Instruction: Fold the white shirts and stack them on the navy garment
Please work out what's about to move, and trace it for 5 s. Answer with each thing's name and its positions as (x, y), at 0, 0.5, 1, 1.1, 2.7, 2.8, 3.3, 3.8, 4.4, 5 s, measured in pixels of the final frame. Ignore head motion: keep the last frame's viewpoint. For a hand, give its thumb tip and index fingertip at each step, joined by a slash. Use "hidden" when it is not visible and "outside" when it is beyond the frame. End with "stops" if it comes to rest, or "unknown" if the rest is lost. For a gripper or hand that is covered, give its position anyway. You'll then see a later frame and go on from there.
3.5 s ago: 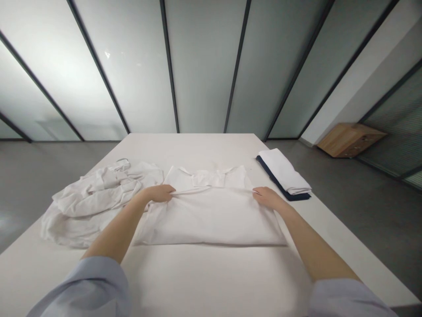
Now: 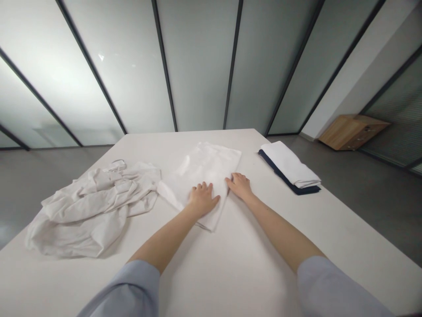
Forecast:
white shirt: (203, 176) (211, 189) (210, 191) (210, 191) (209, 147) (208, 150) (206, 168) (206, 171) (207, 173) (206, 178)
left hand: (219, 196)/(212, 185) (187, 179)/(181, 180) (187, 176)/(179, 169) (185, 176)/(175, 165) (178, 151)/(179, 145) (179, 169)/(184, 161) (183, 182)/(181, 174) (181, 186)/(185, 178) (181, 178)/(181, 181) (177, 179)/(178, 166)
right hand: (227, 179)/(230, 178) (234, 177)/(238, 177) (234, 176)/(236, 168) (235, 177)/(235, 167) (240, 151)/(236, 142) (238, 169)/(231, 159) (232, 183)/(229, 177) (230, 186)/(227, 180) (232, 177)/(231, 177) (229, 175)/(230, 167)

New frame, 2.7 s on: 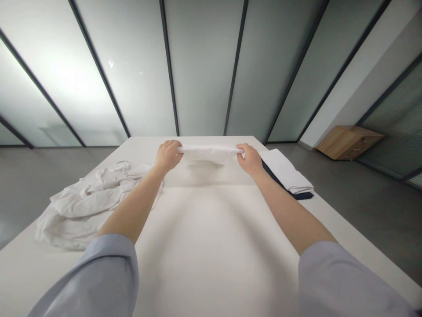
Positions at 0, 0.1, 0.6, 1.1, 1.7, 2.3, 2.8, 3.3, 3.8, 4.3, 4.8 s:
white shirt: (210, 152) (209, 155) (206, 172) (207, 175) (207, 176) (206, 181) (203, 187) (202, 186) (206, 182) (207, 184) (222, 184)
left hand: (181, 155)/(182, 149) (181, 172)/(186, 165) (184, 185)/(182, 177) (182, 188)/(186, 181) (182, 180)/(182, 184) (178, 181)/(180, 169) (178, 182)/(182, 181) (174, 178)/(172, 179) (181, 181)/(177, 172) stops
right hand: (238, 157)/(235, 149) (236, 174)/(230, 164) (231, 187)/(228, 181) (229, 190)/(226, 184) (231, 182)/(230, 181) (228, 180)/(229, 172) (226, 183)/(222, 178) (226, 182)/(224, 178) (224, 184)/(225, 184) (212, 184)/(216, 181) (227, 185)/(226, 182)

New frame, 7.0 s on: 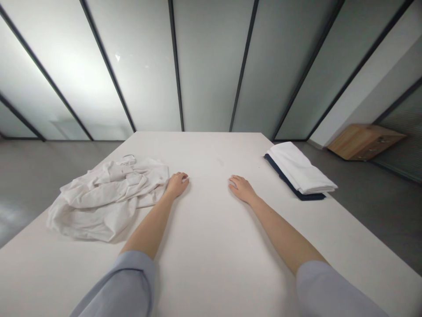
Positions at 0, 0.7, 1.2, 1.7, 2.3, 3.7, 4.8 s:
white collared shirt: (109, 183) (109, 183) (110, 184) (142, 156) (222, 171) (213, 198) (213, 198)
left hand: (187, 181)/(187, 178) (177, 178)/(177, 172) (138, 184)/(133, 178) (153, 149)/(155, 146) (202, 182)/(202, 175) (203, 176)/(204, 182) (210, 184)/(207, 171)
right hand: (230, 185)/(228, 180) (229, 186)/(227, 180) (230, 186)/(227, 181) (230, 184)/(228, 180) (231, 185)/(234, 185) (225, 177)/(223, 168) (212, 162)/(214, 169)

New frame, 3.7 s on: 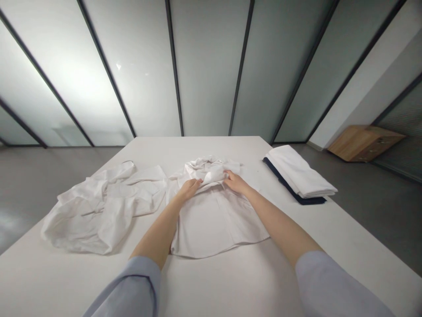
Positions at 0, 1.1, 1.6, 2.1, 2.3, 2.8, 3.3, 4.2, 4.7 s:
white collared shirt: (212, 203) (212, 204) (201, 202) (214, 203) (215, 204) (213, 208) (213, 221) (214, 212) (210, 208)
left hand: (202, 181)/(203, 187) (209, 188)/(206, 176) (137, 167)/(149, 158) (190, 182)/(189, 176) (194, 185)/(190, 178) (195, 192)/(191, 182) (199, 169)/(194, 167) (201, 182)/(195, 174) (198, 180)/(192, 176)
right hand: (225, 181)/(222, 172) (210, 166)/(212, 173) (219, 187)/(215, 180) (272, 159)/(265, 158) (281, 163)/(278, 158) (229, 190)/(232, 186) (216, 186)/(218, 182) (220, 183)/(220, 177) (222, 183)/(224, 176)

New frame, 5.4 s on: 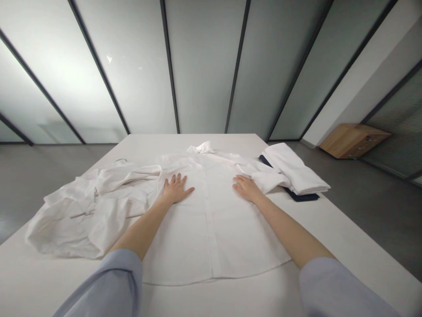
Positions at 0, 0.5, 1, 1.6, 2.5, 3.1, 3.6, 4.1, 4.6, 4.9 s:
left hand: (193, 188)/(186, 178) (194, 184)/(186, 176) (194, 186)/(187, 178) (196, 185)/(189, 175) (192, 185)/(189, 177) (188, 184)/(188, 180) (189, 185)/(188, 180) (189, 184)/(188, 180) (183, 173)/(190, 174) (191, 184)/(189, 172)
right hand: (234, 186)/(232, 180) (234, 170)/(237, 164) unknown

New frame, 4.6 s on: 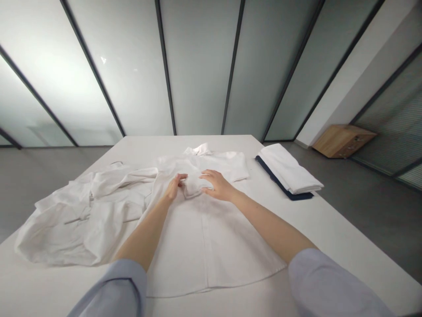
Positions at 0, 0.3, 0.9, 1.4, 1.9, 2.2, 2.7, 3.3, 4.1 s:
left hand: (181, 175)/(187, 176) (189, 185)/(186, 174) (160, 178)/(162, 178) (163, 179)/(163, 177) (151, 187)/(162, 184) (181, 192)/(179, 185) (190, 203)/(184, 184) (193, 207)/(184, 188) (152, 181)/(153, 179)
right hand: (203, 188)/(199, 178) (227, 185)/(223, 180) (239, 177)/(237, 178) (215, 190)/(215, 176) (214, 189)/(206, 182) (217, 190)/(211, 183) (218, 187)/(222, 178) (218, 194)/(224, 180) unknown

